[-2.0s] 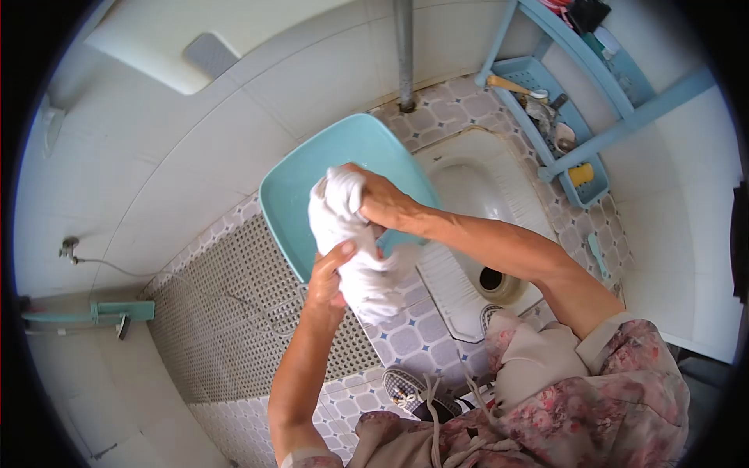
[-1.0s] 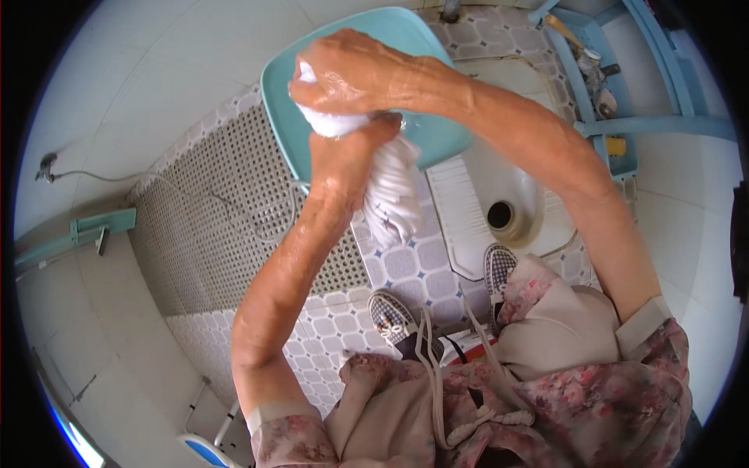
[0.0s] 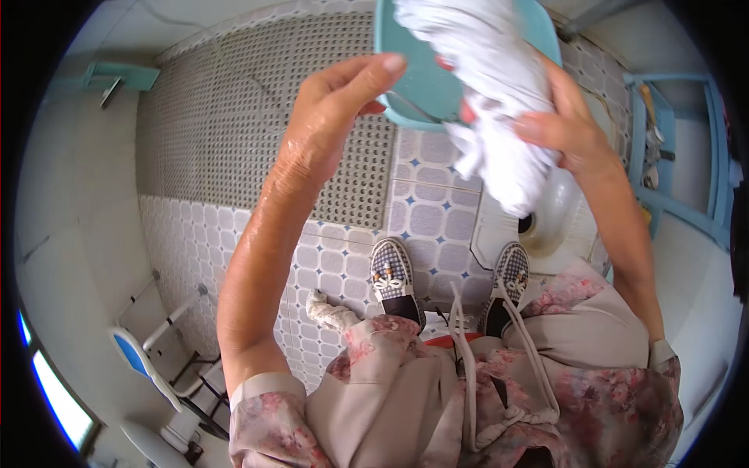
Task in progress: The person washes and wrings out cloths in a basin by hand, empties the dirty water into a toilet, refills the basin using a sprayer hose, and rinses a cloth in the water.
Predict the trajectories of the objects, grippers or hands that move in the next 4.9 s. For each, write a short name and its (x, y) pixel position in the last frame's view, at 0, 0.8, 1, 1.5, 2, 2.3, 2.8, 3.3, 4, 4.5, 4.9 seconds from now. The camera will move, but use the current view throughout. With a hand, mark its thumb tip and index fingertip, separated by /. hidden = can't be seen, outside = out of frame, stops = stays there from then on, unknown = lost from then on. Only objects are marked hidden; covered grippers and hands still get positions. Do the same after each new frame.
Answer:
white cloth: (497, 94) (442, 216) (454, 227) (448, 211) (460, 214) stops
off-white beige cloth: (331, 312) (328, 310) (332, 313) (286, 300) (350, 46) (492, 46) (484, 27) (501, 26) (499, 30) (474, 27) (485, 41)
left hand: (391, 63)/(391, 68) (340, 308)/(313, 316) (338, 314)/(318, 315) (276, 313)/(284, 299) (337, 93)/(344, 41) (481, 43)/(477, 4) (426, 20)/(421, 12) (461, 1)/(474, 15) (472, 8)/(481, 18) (442, 47)/(439, 17) (452, 20)/(455, 32)
right hand: (526, 125)/(474, 49) (460, 265)/(438, 194) (469, 271)/(450, 200) (481, 242)/(447, 197) (455, 114)/(452, 93) (485, 36)/(488, 43) (511, 56)/(513, 45) (491, 15)/(492, 4) outside/(508, 6) (493, 56)/(482, 23) (491, 26)/(487, 20)

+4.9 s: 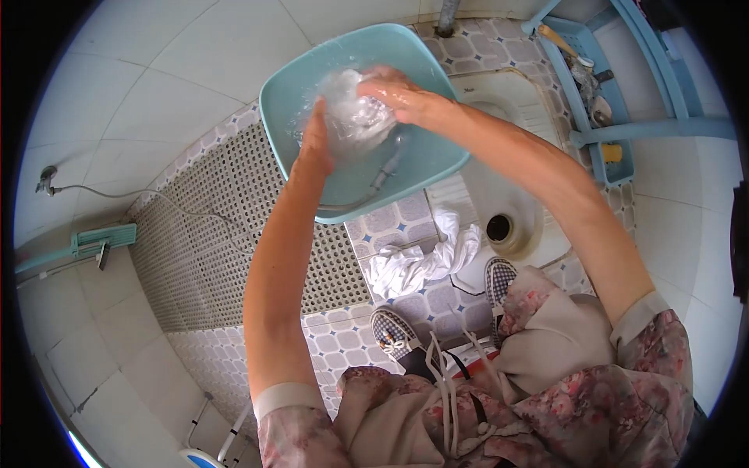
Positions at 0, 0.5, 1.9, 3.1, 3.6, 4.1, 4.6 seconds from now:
off-white beige cloth: (355, 111) (331, 128) (311, 79) (357, 86) (336, 108) (354, 104) (351, 86)
left hand: (326, 100)/(340, 104) (313, 96)/(335, 85) (236, 56)/(250, 32) (310, 113)/(313, 116) (335, 90)/(351, 84) (293, 85)/(306, 87) (315, 127)/(307, 100)
right hand: (356, 90)/(355, 80) (287, 133)/(304, 113) (378, 93)/(362, 57) (379, 97)/(385, 58) (275, 168)/(281, 144) (371, 63)/(382, 54) (394, 115)/(387, 101)

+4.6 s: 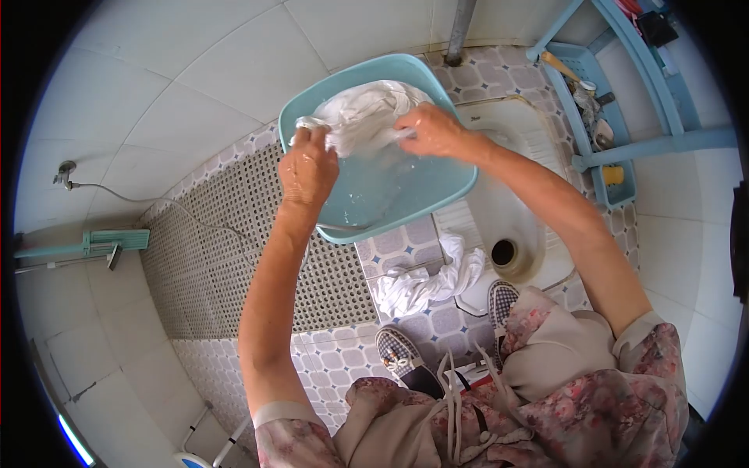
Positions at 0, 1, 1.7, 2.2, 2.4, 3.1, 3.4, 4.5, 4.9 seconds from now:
off-white beige cloth: (365, 115) (365, 121) (366, 125) (366, 126) (371, 128) (330, 126) (341, 140) (371, 125) (368, 120)
left hand: (331, 151)/(324, 126) (284, 118)/(298, 119) (293, 140)/(293, 123) (356, 154)/(350, 128) (332, 154)/(335, 126) (320, 110)/(358, 101) (283, 117)/(342, 101) (385, 134)/(356, 114) (335, 113)/(368, 118)
right hand: (404, 143)/(398, 130) (402, 63)/(394, 50) (417, 120)/(396, 105) (405, 113)/(403, 93) (391, 107)/(392, 95) (349, 123)/(320, 108) (373, 92)/(374, 104) (364, 97)/(374, 84) (375, 90)/(383, 83)

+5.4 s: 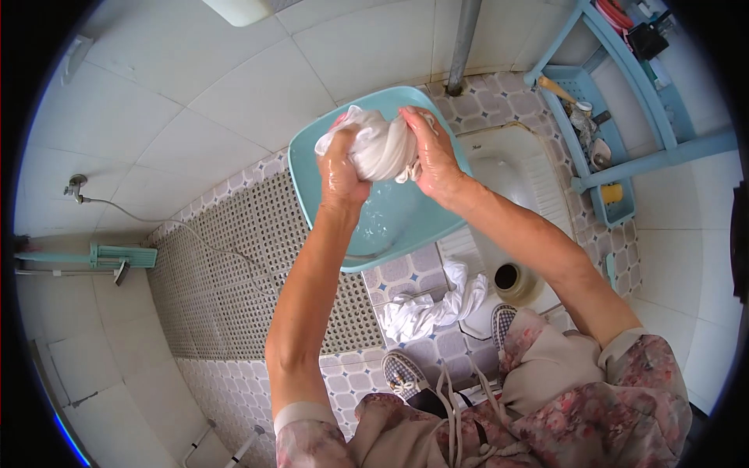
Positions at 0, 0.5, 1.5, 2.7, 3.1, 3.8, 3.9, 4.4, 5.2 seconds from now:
white cloth: (437, 311) (437, 311) (437, 311) (437, 311) (417, 314) (362, 292) (355, 288) (307, 293) (339, 281)
off-white beige cloth: (377, 145) (417, 174) (363, 192) (340, 386) stops
left hand: (353, 126)/(356, 115) (427, 179)/(438, 158) (401, 226)/(403, 220) (336, 300)/(334, 295) (405, 332)/(400, 300) (315, 336)/(351, 304) (295, 339)/(342, 294) (249, 290)/(272, 256) (285, 269)/(303, 244)
right hand: (409, 108)/(402, 108) (406, 137)/(387, 148) (328, 192)/(349, 191) (438, 302)/(434, 293) (458, 322)/(425, 301) (378, 307)/(349, 308) (369, 299)/(339, 297) (356, 328)/(301, 247) (361, 236)/(342, 262)

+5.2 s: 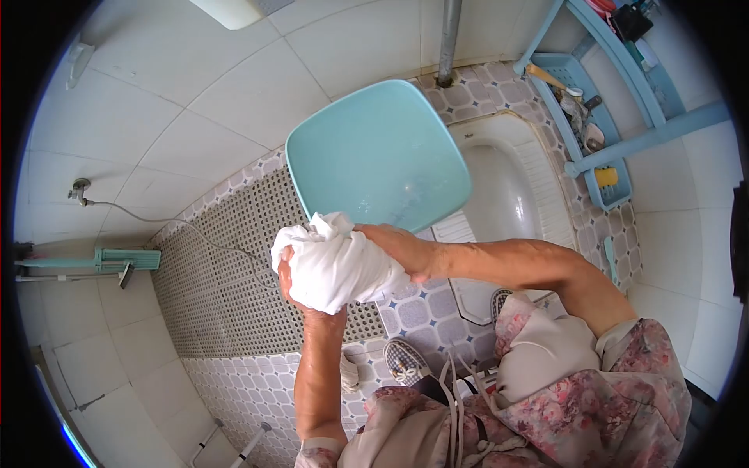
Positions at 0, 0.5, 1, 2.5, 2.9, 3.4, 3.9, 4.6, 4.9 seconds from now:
white cloth: (335, 264) (314, 275) (299, 317) (244, 259) (205, 290) (225, 291) (233, 293) (256, 291) (255, 292)
turquoise plastic basin: (377, 161) (377, 161) (377, 161) (377, 167) (380, 166) (381, 147) (386, 137) (397, 124) (388, 136)
chrome shower sprayer with hose: (404, 205) (404, 205) (390, 218) (305, 204) (253, 211) (266, 239) (276, 241) (300, 242) (292, 249)
left hand: (282, 254)/(300, 231) (302, 262)/(313, 241) (314, 294)/(312, 279) (243, 240)/(231, 233) (200, 273)/(196, 260) (211, 285)/(209, 272) (232, 275)/(225, 273) (247, 266)/(231, 266) (245, 267)/(227, 267)
right hand: (353, 218)/(336, 245) (317, 269)/(310, 261) (402, 215)/(378, 209) (362, 253)/(367, 251) (384, 240)/(391, 244) (366, 221)/(371, 219) (354, 201)/(362, 199) (373, 177)/(377, 171) (358, 189)/(366, 181)

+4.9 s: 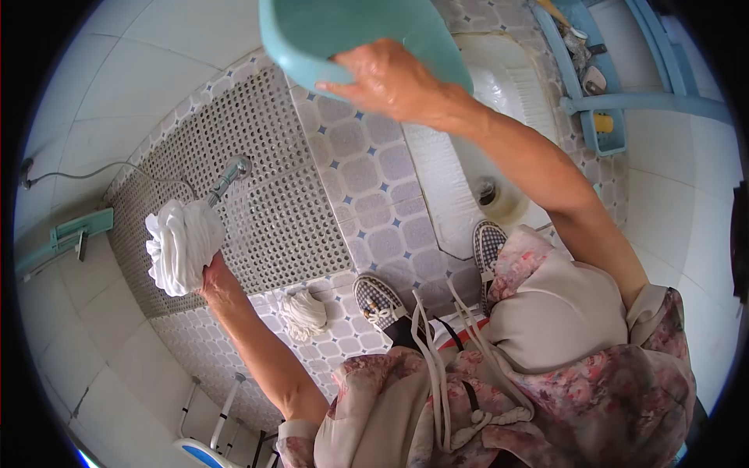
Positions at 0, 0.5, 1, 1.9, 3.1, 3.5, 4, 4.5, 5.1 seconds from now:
white cloth: (184, 245) (169, 265) (170, 258) (169, 267) (161, 287) (157, 298) (203, 212) (185, 183) (162, 246)
turquoise plastic basin: (363, 35) (380, 42) outside (354, 34) (333, 113) (336, 116) (336, 116) (336, 116) (336, 105)
chrome shower sprayer with hose: (231, 175) (216, 179) (224, 171) (223, 176) (194, 191) (205, 163) (282, 111) (259, 98) (231, 111)
left hand: (179, 209)/(159, 213) (175, 227)/(154, 232) (184, 209)/(159, 214) (174, 222)/(148, 228) (154, 248)/(137, 257) (173, 233)/(140, 235) (230, 165)/(201, 156) (211, 130)/(185, 123) (193, 185)/(167, 180)
right hand: (322, 91)/(333, 81) (356, 119)/(370, 123) outside/(412, 12) (368, 98)/(369, 86) (382, 199)/(379, 200) (373, 212)/(358, 200) (301, 118)/(290, 118) (341, 48)/(335, 42) (419, 67)/(416, 60)

